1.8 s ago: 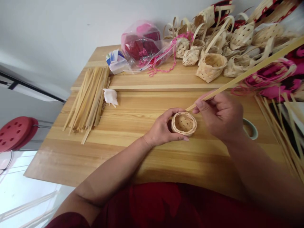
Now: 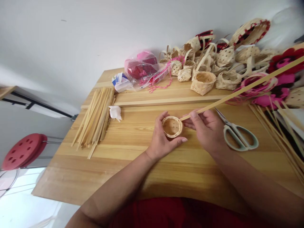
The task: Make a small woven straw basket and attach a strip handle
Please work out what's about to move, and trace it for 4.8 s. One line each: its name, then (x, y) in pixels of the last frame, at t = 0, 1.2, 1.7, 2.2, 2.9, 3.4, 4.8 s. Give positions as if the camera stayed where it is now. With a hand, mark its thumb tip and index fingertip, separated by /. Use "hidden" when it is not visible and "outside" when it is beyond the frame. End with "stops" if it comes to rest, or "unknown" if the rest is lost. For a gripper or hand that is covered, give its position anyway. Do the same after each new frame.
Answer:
small round woven straw basket: (172, 127) (174, 124) (186, 129) (186, 129) (185, 130) (180, 135) (175, 134)
long flat straw strip: (237, 93) (212, 85) (186, 95) (185, 94) (186, 93) (184, 94) (184, 96)
left hand: (186, 141)/(167, 113) (170, 124)/(172, 115) (186, 144)/(186, 123) (183, 139)/(191, 127) (187, 145)/(188, 123) (183, 138)/(182, 124) (176, 133)/(174, 121)
right hand: (190, 111)/(191, 114) (183, 119)/(186, 123) (188, 117)/(190, 122) (188, 119)/(180, 117) (188, 116)/(180, 114) (180, 126)/(180, 114) (179, 127)/(179, 124)

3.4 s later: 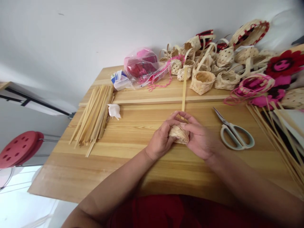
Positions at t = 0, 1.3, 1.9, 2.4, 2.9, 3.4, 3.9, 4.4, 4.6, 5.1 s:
small round woven straw basket: (179, 134) (174, 132) (174, 132) (172, 130) (172, 127) (177, 133) (174, 131) (172, 132) (175, 129) (177, 127)
left hand: (182, 137)/(182, 123) (175, 131)/(173, 119) (174, 126)/(172, 119) (171, 122)/(170, 119) (170, 126)/(166, 118) (171, 131)/(173, 127) (168, 129)/(168, 121) (171, 126)/(168, 121) (186, 144)/(175, 117) (184, 140)/(177, 116)
right hand: (179, 125)/(179, 113) (179, 126)/(178, 123) (176, 122)/(175, 121) (176, 124)/(173, 120) (177, 128)/(178, 125) (178, 127)/(179, 128) (177, 122)/(175, 118) (174, 126)/(174, 122) (178, 120)/(177, 121) (184, 114)/(190, 113)

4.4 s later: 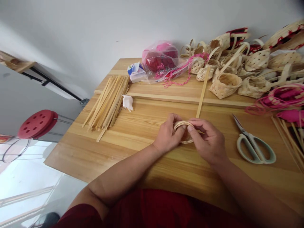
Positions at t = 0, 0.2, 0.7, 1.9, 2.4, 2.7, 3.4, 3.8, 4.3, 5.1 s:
small round woven straw basket: (185, 132) (189, 130) (192, 128) (196, 134) stops
long flat straw strip: (203, 94) (203, 94) (205, 94) (257, 82) (253, 84) (256, 83) (254, 94) (250, 109) (248, 101) (237, 114)
left hand: (186, 126)/(182, 121) (201, 147)/(191, 118) (197, 142)/(193, 116) (200, 152)/(196, 123) (199, 146)/(194, 123) (198, 145)/(196, 124) (194, 143)/(194, 125) (193, 142)/(193, 124) stops
right hand: (189, 127)/(188, 123) (194, 121)/(191, 122) (199, 117)/(205, 116) (205, 111)/(201, 114) (204, 113)/(201, 116) (205, 112)/(202, 115) (200, 116)/(197, 117) (200, 117)/(195, 119) (200, 119)/(198, 119) (197, 120)/(195, 121)

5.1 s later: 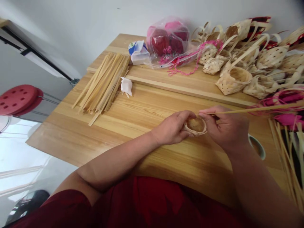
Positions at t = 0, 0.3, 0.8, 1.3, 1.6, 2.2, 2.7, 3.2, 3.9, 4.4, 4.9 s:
long flat straw strip: (247, 110) (246, 117) (248, 115) (253, 113) (255, 113) (251, 95) (252, 92) (254, 84) (251, 92) (260, 84) (265, 81)
left hand: (190, 134)/(195, 119) (192, 134)/(196, 119) (191, 134)/(195, 117) (193, 135)/(193, 114) (195, 137)/(195, 115) (196, 137)/(195, 115) (195, 137)/(196, 115) (195, 137)/(196, 116) (196, 138)/(196, 115) stops
right hand: (201, 113)/(198, 114) (203, 114)/(200, 113) (202, 113)/(200, 113) (203, 113)/(200, 113) (204, 113)/(201, 114) (200, 114)/(198, 113) (199, 113)/(198, 113) (201, 113)/(201, 115) (199, 121)/(195, 117) (196, 120)/(197, 121) unknown

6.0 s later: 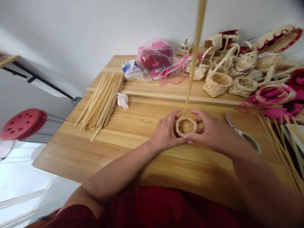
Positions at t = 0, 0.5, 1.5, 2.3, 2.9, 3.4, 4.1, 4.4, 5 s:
small round woven straw basket: (186, 127) (185, 122) (185, 127) (193, 140) (190, 133) (189, 131) (188, 131) (189, 130) (195, 144)
long flat straw strip: (195, 57) (223, 73) (239, 101) (232, 115) (215, 120) (211, 119) (203, 115) (201, 114) (211, 126)
left hand: (193, 144)/(181, 110) (193, 139)/(177, 117) (191, 139)/(185, 118) (196, 158)/(195, 132) (195, 149)/(190, 121) (194, 145)/(188, 122) (194, 145)/(187, 121) (192, 144)/(188, 117) (195, 152)/(191, 124)
right hand: (186, 133)/(190, 111) (191, 125)/(190, 108) (233, 110)/(247, 82) (230, 98)/(232, 86) (194, 116)/(192, 115) (190, 120)/(190, 120) (188, 121)/(186, 123) (189, 118)/(187, 121) (186, 117)/(185, 116)

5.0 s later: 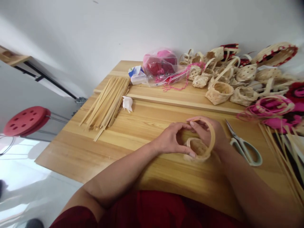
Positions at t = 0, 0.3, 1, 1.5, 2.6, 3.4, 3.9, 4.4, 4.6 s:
small round woven straw basket: (197, 149) (223, 200) (223, 202) (223, 202) (223, 202) (196, 209) (124, 213) (84, 190) (87, 186)
long flat straw strip: (212, 132) (208, 148) (205, 153) (207, 151) (210, 148) (175, 147) (119, 143) (104, 136) (109, 137)
scissors with pale green and white handles: (241, 144) (241, 144) (241, 144) (241, 144) (241, 144) (238, 144) (214, 147) (174, 151) (147, 141)
left hand: (197, 158)/(193, 130) (190, 129)/(186, 125) (190, 131)/(191, 133) (182, 123)/(182, 126) (209, 132)/(196, 133) (177, 132)/(164, 127) (118, 133)/(126, 127) (116, 122)/(113, 125) (122, 121)/(118, 124)
right hand: (189, 123)/(188, 122) (189, 125)/(186, 118) (186, 128)/(181, 122) (189, 128)/(183, 120) (197, 124)/(191, 114) (233, 145)/(237, 144) unknown

